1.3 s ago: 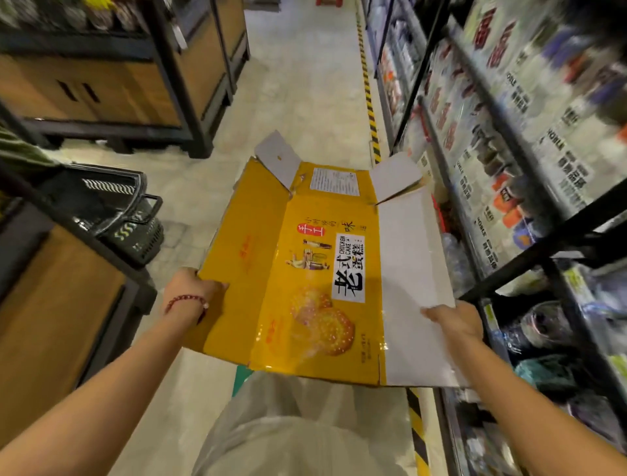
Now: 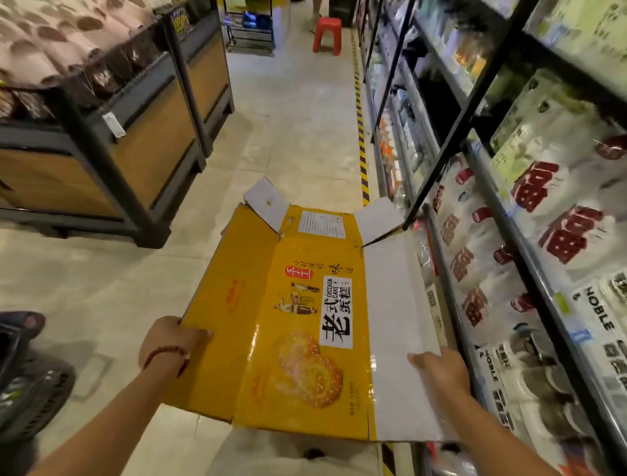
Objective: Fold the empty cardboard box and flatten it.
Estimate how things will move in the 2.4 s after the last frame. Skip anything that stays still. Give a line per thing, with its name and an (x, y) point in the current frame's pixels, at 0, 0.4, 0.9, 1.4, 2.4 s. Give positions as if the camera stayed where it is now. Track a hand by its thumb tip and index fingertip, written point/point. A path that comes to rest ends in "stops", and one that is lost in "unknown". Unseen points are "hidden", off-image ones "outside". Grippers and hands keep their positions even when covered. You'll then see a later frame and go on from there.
flattened yellow and white cardboard box: (312, 316) (311, 226) (314, 148) (325, 107) (319, 171)
left hand: (214, 331)/(196, 339) (237, 229)/(224, 233) (262, 146)/(251, 148) (290, 106)/(285, 105) (291, 181)/(284, 183)
right hand: (405, 354)/(417, 349) (382, 253)/(390, 257) (368, 171)/(373, 176) (363, 126)/(367, 129) (345, 188)/(348, 192)

